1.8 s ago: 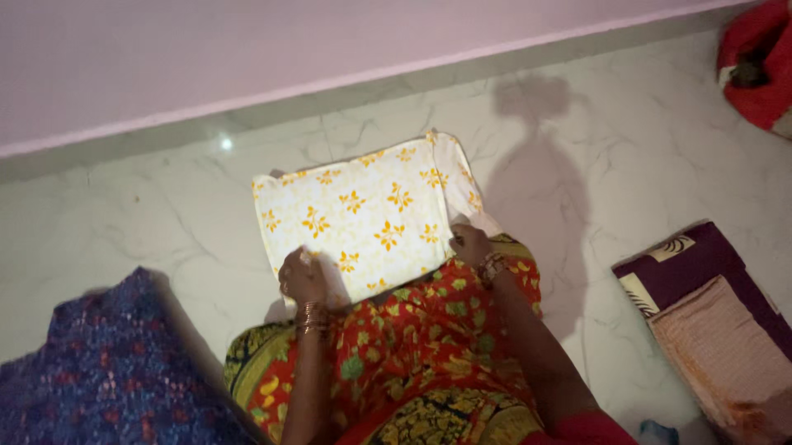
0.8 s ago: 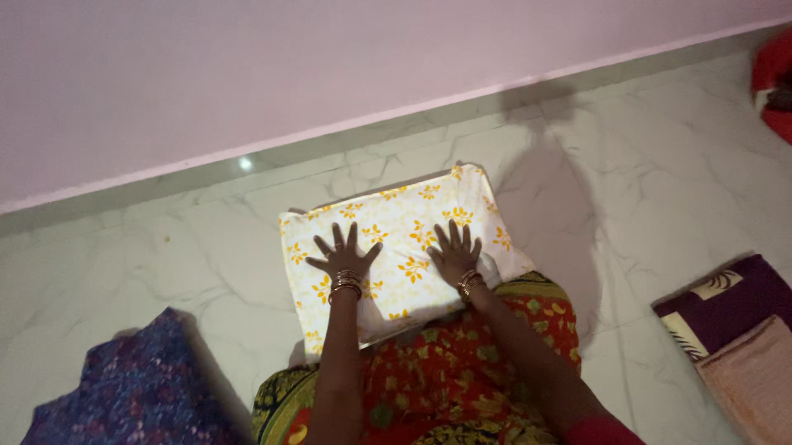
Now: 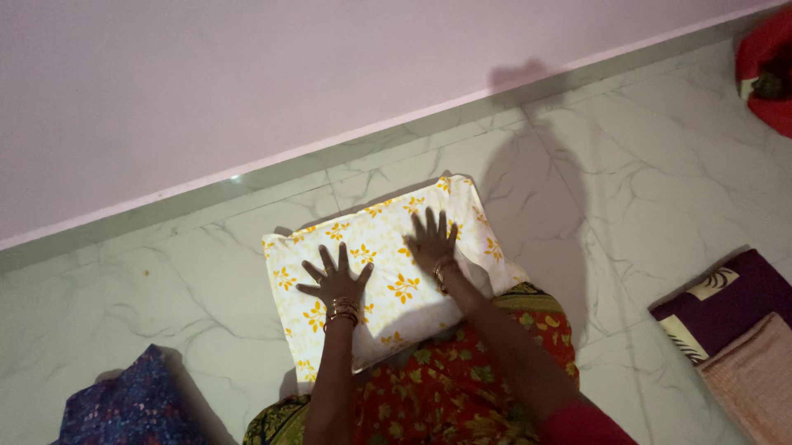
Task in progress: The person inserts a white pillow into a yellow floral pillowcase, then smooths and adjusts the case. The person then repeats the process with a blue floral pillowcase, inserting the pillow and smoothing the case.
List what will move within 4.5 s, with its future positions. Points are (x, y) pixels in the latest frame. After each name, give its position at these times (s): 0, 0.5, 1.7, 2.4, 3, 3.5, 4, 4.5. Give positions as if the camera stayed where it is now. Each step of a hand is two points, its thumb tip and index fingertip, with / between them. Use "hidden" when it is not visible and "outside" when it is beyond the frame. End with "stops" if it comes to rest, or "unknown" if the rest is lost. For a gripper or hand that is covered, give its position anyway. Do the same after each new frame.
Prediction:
white pillow in yellow floral pillowcase: (384, 273) (384, 273) (387, 267) (384, 291) (392, 280) (404, 276) (399, 276) (393, 269)
left hand: (373, 267)/(343, 244) (356, 249)/(334, 232) (297, 291)/(283, 284) (287, 356)/(278, 350) (288, 344)/(293, 360) (298, 351)/(298, 360) stops
right hand: (407, 239)/(416, 214) (393, 234)/(397, 209) (479, 219)/(480, 210) (516, 258)/(509, 251) (522, 265)/(528, 271) (538, 268)/(539, 271) (536, 275)/(541, 275) (359, 338)/(350, 320)

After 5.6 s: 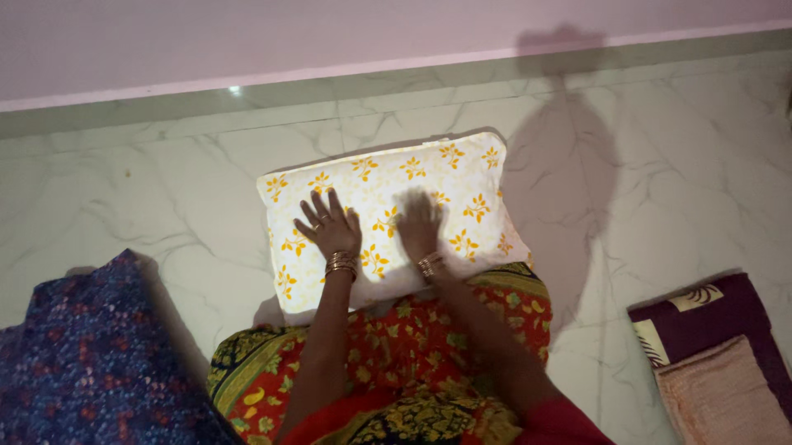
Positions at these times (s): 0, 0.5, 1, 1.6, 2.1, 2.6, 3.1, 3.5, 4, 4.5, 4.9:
left hand: (349, 213)/(327, 192) (344, 215)/(328, 192) (347, 240)/(329, 215) (346, 266)/(320, 244) (348, 267)/(322, 245) (348, 271)/(324, 245) (350, 267)/(327, 245) (347, 267)/(324, 244) (350, 277)/(328, 255) (348, 249)/(311, 226) (348, 246)/(311, 221)
right hand: (396, 222)/(407, 200) (453, 167)/(462, 152) (373, 264)/(377, 239) (463, 227)/(485, 209) (436, 241)/(458, 226) (355, 267)/(351, 245) (429, 187)/(443, 167) (469, 213)/(492, 200) (399, 263)/(409, 237) (429, 251)/(445, 224) (404, 221)/(425, 192)

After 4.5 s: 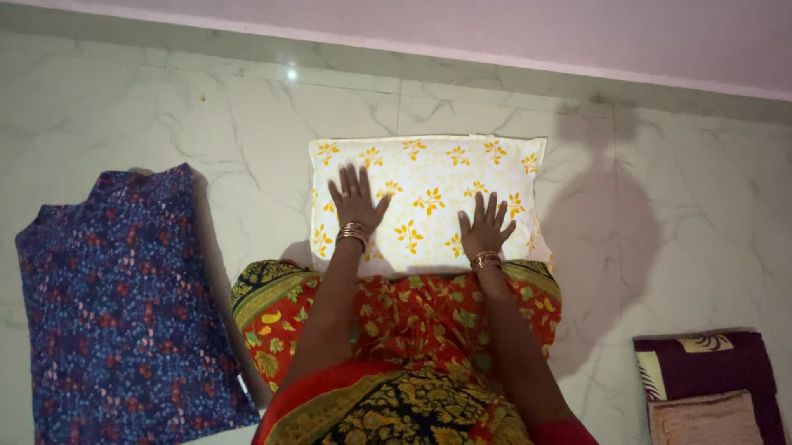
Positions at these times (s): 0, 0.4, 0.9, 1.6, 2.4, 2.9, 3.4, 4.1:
left hand: (388, 194)/(358, 166) (387, 192)/(358, 163) (419, 180)/(404, 151) (410, 209)/(398, 179) (372, 218)/(346, 200) (411, 225)/(399, 201) stops
right hand: (460, 215)/(479, 194) (444, 181)/(470, 158) (447, 169)/(468, 146) (455, 205)/(473, 186) (489, 209)/(510, 197) (420, 244)/(434, 224) (518, 207)/(535, 199) (479, 158)/(494, 142)

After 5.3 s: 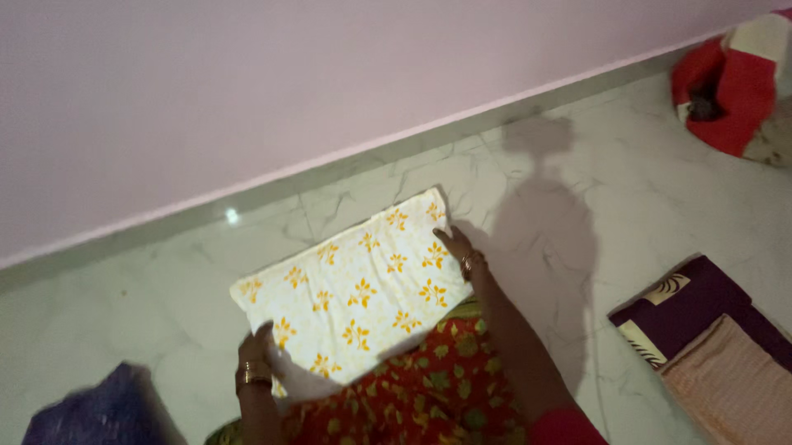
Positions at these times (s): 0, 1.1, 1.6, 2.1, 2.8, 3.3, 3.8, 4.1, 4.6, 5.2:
white pillow in yellow floral pillowcase: (359, 297) (333, 305) (332, 300) (336, 294) (329, 304) (327, 298) stops
left hand: (274, 322)/(269, 319) (259, 368)/(241, 375) (266, 366)/(264, 374) (339, 341)/(330, 323) (421, 313)/(420, 289) (413, 282)/(410, 274) (402, 247)/(398, 257) (387, 268)/(383, 273) (404, 296)/(403, 285) (420, 317)/(419, 319)
right hand: (431, 233)/(440, 225) (438, 269)/(435, 264) (430, 284)/(439, 275) (449, 296)/(460, 295) (428, 311)/(432, 306) (421, 314)/(427, 307) (419, 306)/(425, 301) (419, 312)/(424, 300) (419, 308)/(425, 301) (423, 307)/(426, 306)

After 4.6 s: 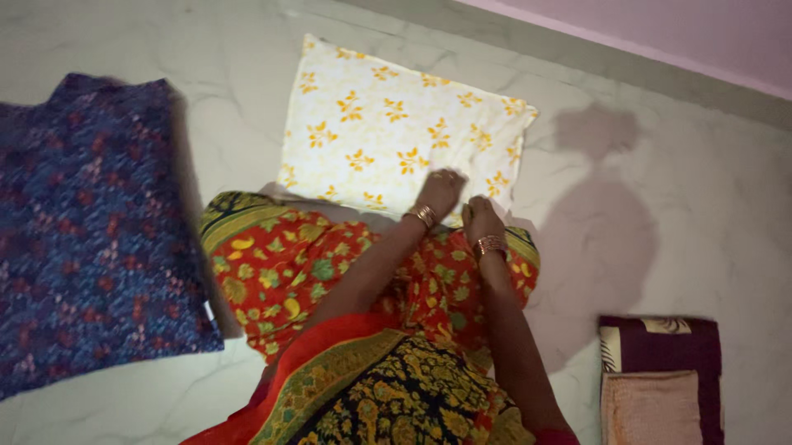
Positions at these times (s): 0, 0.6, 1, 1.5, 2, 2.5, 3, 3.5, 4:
left hand: (457, 188)/(462, 178) (457, 214)/(454, 215) (462, 209)/(458, 211) (463, 209)/(455, 211) (467, 187)/(457, 198) (469, 211)/(457, 212) (458, 216)/(459, 211) (454, 228)/(462, 209) (454, 227)/(460, 211)
right hand: (465, 206)/(472, 205) (468, 207)/(471, 208) (468, 209)/(472, 208) (468, 208)/(471, 208) (473, 208)/(477, 205) (469, 213)/(470, 206) (466, 212)/(464, 203) (479, 170)/(479, 169) (479, 133)/(480, 138)

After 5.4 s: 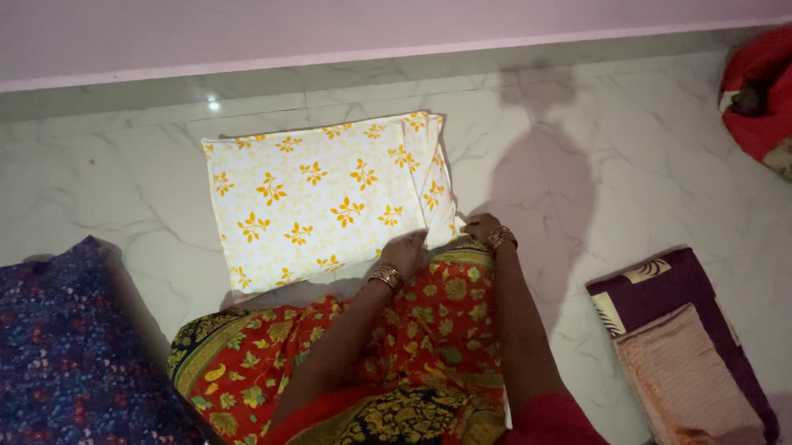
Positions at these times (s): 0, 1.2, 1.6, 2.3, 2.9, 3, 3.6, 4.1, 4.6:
white pillow in yellow floral pillowcase: (330, 200) (336, 202) (340, 200) (351, 190) (351, 185) (349, 187) (349, 194) (362, 194) (367, 199)
left hand: (424, 250)/(425, 233) (415, 226)/(415, 197) (417, 229)/(419, 199) (390, 198)/(377, 170) (389, 198)/(377, 169) (389, 199)/(377, 171) (322, 207)/(299, 187) (273, 225)/(256, 236) (291, 243)/(277, 257)
right hand: (459, 229)/(461, 225) (471, 223)/(472, 224) (471, 234)/(476, 232) (464, 140)/(463, 142) (467, 108)/(472, 107) (467, 116)/(474, 110) (425, 179)/(427, 181) (429, 204)/(438, 197) (447, 199)/(449, 190)

